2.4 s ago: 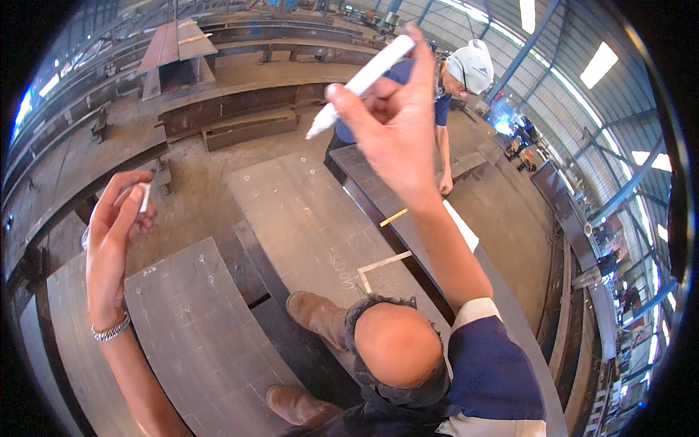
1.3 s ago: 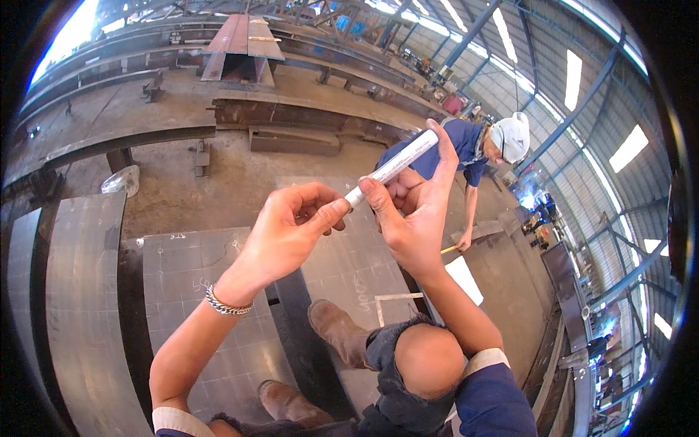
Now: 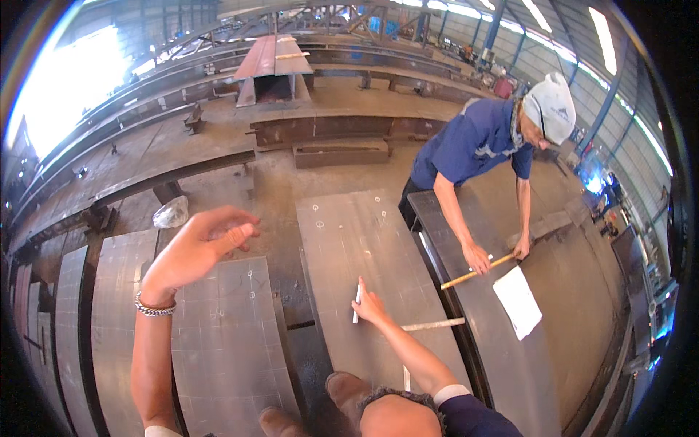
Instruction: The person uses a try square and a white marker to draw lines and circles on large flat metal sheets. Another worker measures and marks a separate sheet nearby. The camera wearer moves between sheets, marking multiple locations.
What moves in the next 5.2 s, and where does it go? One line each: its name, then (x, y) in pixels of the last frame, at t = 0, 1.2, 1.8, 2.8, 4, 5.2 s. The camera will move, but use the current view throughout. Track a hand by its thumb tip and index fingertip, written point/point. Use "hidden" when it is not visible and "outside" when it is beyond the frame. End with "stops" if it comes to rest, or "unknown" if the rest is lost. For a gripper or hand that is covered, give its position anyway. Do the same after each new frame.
L-shaped steel try square: (405, 330) (405, 330) (405, 330) (405, 330) (395, 323) (404, 314)
white chalk stick: hidden (414, 379) (415, 355) (417, 347) hidden hidden
left hand: (251, 228)/(255, 226) (244, 224)/(244, 219) (237, 227)/(234, 220) (246, 233)/(240, 228) (222, 228)/(225, 227) (238, 242)/(249, 241)
right hand: (353, 304)/(363, 277) (406, 381)/(415, 379) (417, 352)/(416, 354) (417, 344)/(419, 341) (394, 366)/(402, 366) (419, 368)/(421, 360)

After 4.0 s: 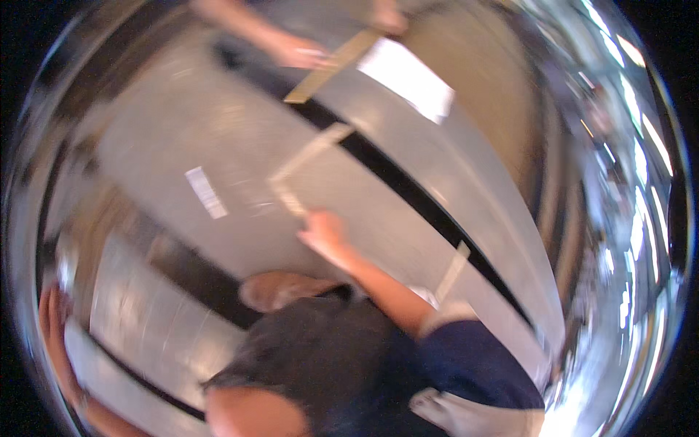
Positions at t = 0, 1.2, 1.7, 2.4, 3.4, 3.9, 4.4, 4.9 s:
L-shaped steel try square: (275, 181) (265, 177) (212, 32) (73, 90) outside (88, 94) (49, 133) (148, 371)
left hand: (49, 294)/(54, 280) (45, 331)/(53, 303) (42, 344)/(48, 317) (89, 344)/(80, 313) unknown
right hand: (302, 233)/(312, 227) (321, 237)/(316, 227) (238, 227)/(229, 206) (220, 325)/(220, 280) (379, 144)/(387, 125) (306, 187)/(310, 180) (319, 212)/(309, 206) (336, 313)/(335, 312)

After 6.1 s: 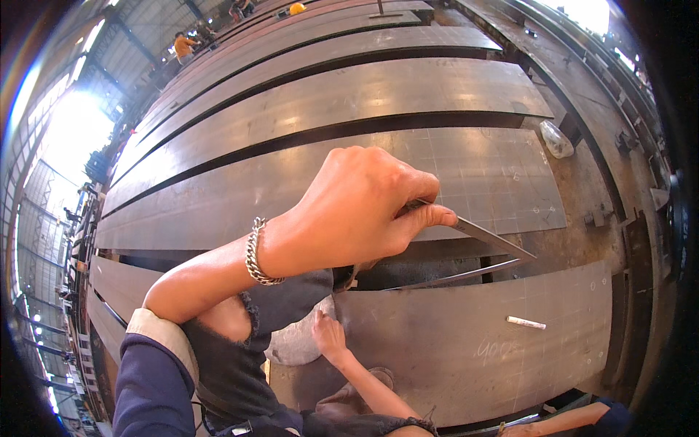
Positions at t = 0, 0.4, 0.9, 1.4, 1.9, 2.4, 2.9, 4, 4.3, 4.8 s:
L-shaped steel try square: (529, 258) (534, 254) (514, 250) (516, 250) (517, 252) (522, 255) (521, 251) (504, 259) stops
left hand: (445, 220)/(400, 212) (447, 216)/(410, 206) (440, 208)/(396, 203) (440, 208)/(401, 202) (437, 208)/(399, 200) (439, 209)/(405, 200) (447, 207)/(408, 197) (433, 207)/(416, 198) (438, 214)/(418, 196) (433, 211)/(417, 197)
right hand: (315, 324)/(320, 317) (315, 314)/(319, 305) (315, 333)/(317, 321) (318, 317)/(319, 313) (315, 306)/(318, 298) (313, 310)/(314, 304) (318, 312)/(319, 303) (320, 322)/(316, 319) (322, 324)/(320, 323) (316, 320)/(320, 310)

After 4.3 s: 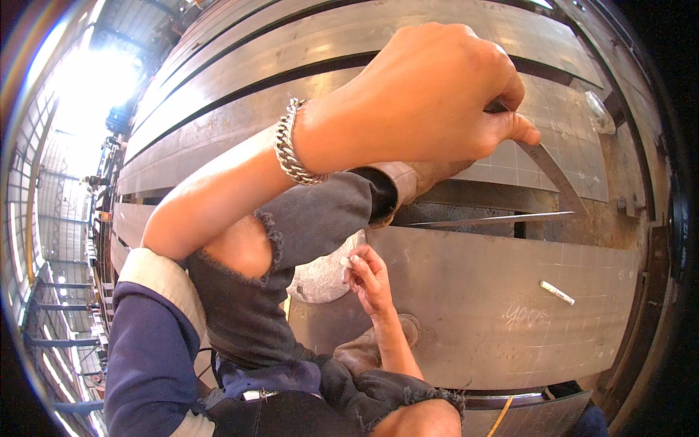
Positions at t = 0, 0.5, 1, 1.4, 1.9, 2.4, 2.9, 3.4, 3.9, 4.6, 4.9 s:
L-shaped steel try square: (581, 212) (581, 213) (585, 219) (581, 219) (584, 229) (585, 229) (590, 234) (577, 225) stops
left hand: (515, 138)/(490, 114) (510, 132)/(490, 113) (550, 137)/(495, 119) (524, 149)/(488, 124) (534, 159)/(498, 138) (535, 169)/(496, 141) (539, 163)/(506, 141) (521, 157)/(490, 139) (523, 153)/(490, 132) (528, 154)/(494, 135) (521, 153)/(488, 136)
right hand: (352, 259)/(349, 257) (343, 255)/(349, 244) (353, 260)/(352, 247) (350, 263)/(352, 252) (353, 248)/(356, 242) (340, 263)/(341, 253) (342, 250)/(344, 247) (331, 251)/(333, 243) (342, 264)/(343, 252) (346, 252)/(349, 249) (348, 245)/(350, 235)

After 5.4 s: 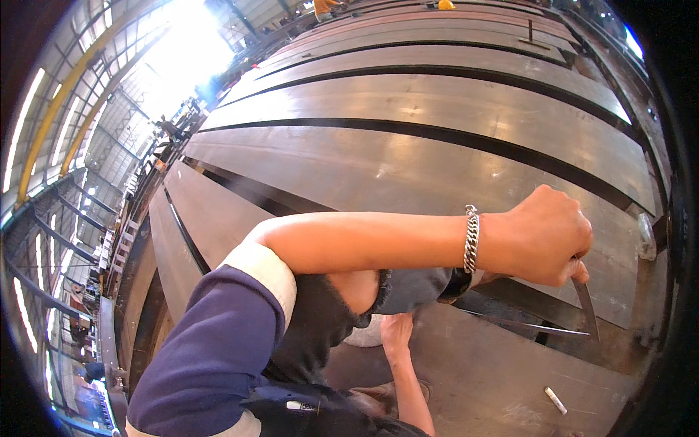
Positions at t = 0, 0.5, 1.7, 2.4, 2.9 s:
L-shaped steel try square: (594, 334) (593, 338) (590, 330) (593, 335) (617, 321)
left hand: (576, 277)/(559, 256) (579, 280)/(564, 262) (574, 276)/(562, 258) (566, 266)/(561, 255) (580, 242)/(580, 229)
right hand: (391, 309)/(397, 302) (393, 320)/(399, 317) (375, 320)/(383, 319) (373, 319)/(384, 308) (386, 307)/(403, 299)

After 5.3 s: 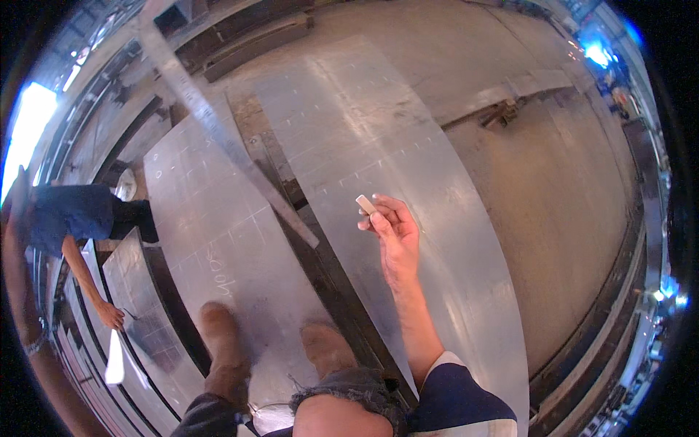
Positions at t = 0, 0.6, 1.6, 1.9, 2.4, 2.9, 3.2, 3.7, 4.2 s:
L-shaped steel try square: (147, 31) outside outside outside (251, 86) (262, 104) (261, 102) (255, 102) (255, 99)
white chalk stick: (366, 205) (466, 238) (499, 168) (440, 145) (329, 193) (339, 191) (341, 207) (328, 240) (333, 237)
left hand: (25, 187)/(34, 190) (149, 29)/(147, 48) (193, 42)/(204, 47) (210, 22)/(212, 42) (204, 106)/(198, 121) (204, 126)/(198, 121) (247, 114)/(243, 103) (239, 117)/(243, 109) (239, 114)/(242, 106)
right hand: (377, 217)/(377, 203) (463, 247)/(477, 244) (480, 187)/(520, 173) (432, 147)/(434, 152) (319, 204)/(333, 198) (336, 193)/(343, 196) (334, 207)/(343, 204) (316, 242)/(326, 238) (322, 236)/(331, 233)

